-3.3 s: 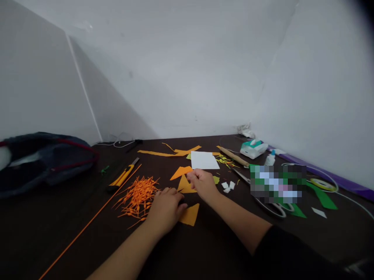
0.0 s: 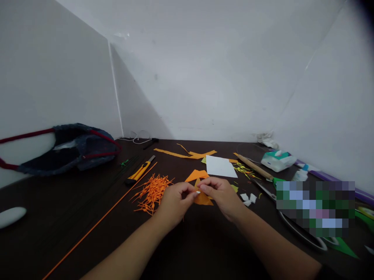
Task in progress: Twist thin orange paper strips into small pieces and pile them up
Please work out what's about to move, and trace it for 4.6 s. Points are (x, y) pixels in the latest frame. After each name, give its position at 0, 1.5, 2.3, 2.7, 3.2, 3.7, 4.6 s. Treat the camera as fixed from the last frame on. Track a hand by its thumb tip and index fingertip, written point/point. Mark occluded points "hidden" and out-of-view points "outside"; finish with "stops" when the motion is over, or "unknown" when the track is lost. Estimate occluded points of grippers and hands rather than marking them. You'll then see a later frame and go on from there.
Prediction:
orange paper piece: (202, 196) (199, 196) (196, 194) (198, 191) (195, 190) (198, 194) (197, 192)
left hand: (197, 193)/(199, 197) (196, 191)/(196, 197) (198, 196)/(196, 199) (195, 190)/(193, 195) (196, 191)/(197, 195) (195, 195)/(191, 197) (193, 192)/(192, 197)
right hand: (201, 187)/(198, 187) (203, 190)/(200, 189) (202, 195)/(199, 195) (203, 191)/(201, 190) (198, 191)/(194, 190) (201, 194)/(201, 191) (204, 188)/(201, 180)

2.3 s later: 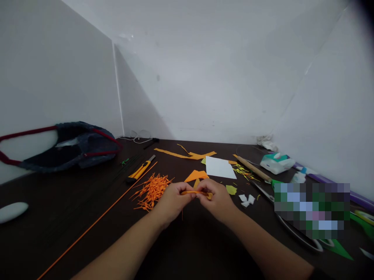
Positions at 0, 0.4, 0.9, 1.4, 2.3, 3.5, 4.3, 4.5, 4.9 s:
left hand: (198, 195)/(196, 198) (194, 189)/(193, 194) (196, 190)/(196, 194) (195, 194)/(190, 196) (192, 191)/(192, 196) (194, 188)/(197, 201) (195, 192)/(198, 198) (194, 196)/(193, 199) (195, 197)/(198, 199)
right hand: (201, 194)/(198, 194) (202, 191)/(200, 189) (197, 190)/(194, 189) (201, 193)/(200, 190) (203, 188)/(200, 180) (201, 193)/(195, 195) (200, 195)/(196, 196) (198, 195)/(195, 196) (198, 197)/(194, 199)

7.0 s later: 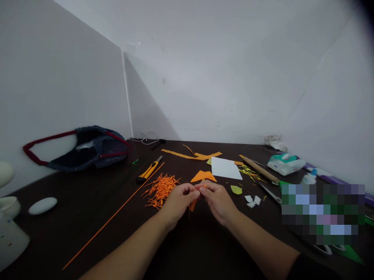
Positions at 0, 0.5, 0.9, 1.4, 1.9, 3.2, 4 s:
orange paper piece: (195, 200) (197, 190) (198, 191) (201, 188) (203, 187) (202, 194) (200, 202)
left hand: (200, 192)/(199, 198) (200, 194)/(196, 199) (200, 194)/(197, 199) (202, 189)/(203, 198) (204, 191)/(202, 198) (206, 197)/(201, 201) (207, 195)/(207, 202)
right hand: (200, 189)/(197, 188) (198, 191)/(195, 188) (199, 188)/(202, 194) (202, 186)/(198, 188) (206, 189)/(201, 183) (202, 188)/(210, 190) (203, 188)/(210, 191)

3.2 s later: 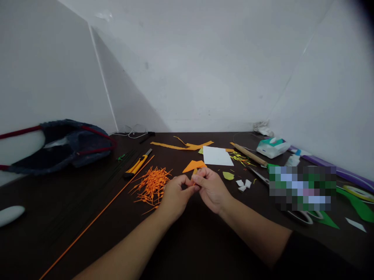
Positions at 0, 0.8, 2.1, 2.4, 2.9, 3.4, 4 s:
orange paper piece: (193, 184) (192, 192) (197, 185) (195, 183) (193, 185) (198, 182) (194, 183)
left hand: (198, 186)/(193, 191) (198, 184)/(199, 191) (190, 185)/(188, 190) (192, 184)/(188, 189) (194, 187)/(190, 191) (193, 184)/(188, 189) (197, 186)/(192, 191)
right hand: (193, 178)/(201, 179) (193, 178)/(201, 180) (203, 167)/(207, 183) (197, 178)/(192, 171) (196, 176)/(201, 184) (208, 163)/(201, 169) (193, 180)/(200, 181)

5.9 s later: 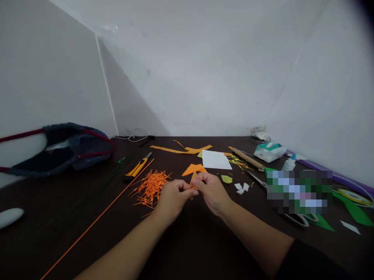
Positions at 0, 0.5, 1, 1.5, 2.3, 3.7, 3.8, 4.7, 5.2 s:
orange paper piece: (194, 187) (194, 183) (196, 188) (198, 195) (194, 193) (194, 188) (193, 188) (197, 190) (199, 188)
left hand: (197, 190)/(193, 196) (197, 189)/(194, 196) (199, 191)/(198, 200) (200, 191)/(201, 202) (198, 190)/(195, 198) (192, 192)/(194, 200) (192, 193)/(193, 201) (192, 195)/(193, 201) (192, 193)/(189, 196)
right hand: (193, 181)/(197, 185) (199, 176)/(198, 179) unknown

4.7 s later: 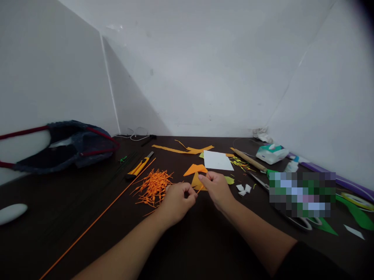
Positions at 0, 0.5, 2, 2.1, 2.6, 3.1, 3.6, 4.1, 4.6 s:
orange paper piece: (200, 190) (201, 188) (200, 187) (198, 188) (197, 189) (196, 189) (181, 180) hidden hidden
left hand: (195, 195)/(195, 201) (194, 193)/(191, 196) (201, 190)/(196, 196) (199, 191)/(195, 195) (194, 194)/(192, 198) (193, 194)/(192, 199) (178, 186)/(174, 189) (163, 170)/(163, 173) (193, 204)/(196, 204)
right hand: (199, 176)/(209, 185) (203, 172)/(212, 184) (199, 176)/(203, 184) (198, 177)/(203, 186) (198, 179)/(204, 189) (200, 177)/(209, 188) (206, 171)/(205, 184) (206, 181)/(201, 179) (197, 177)/(201, 178)

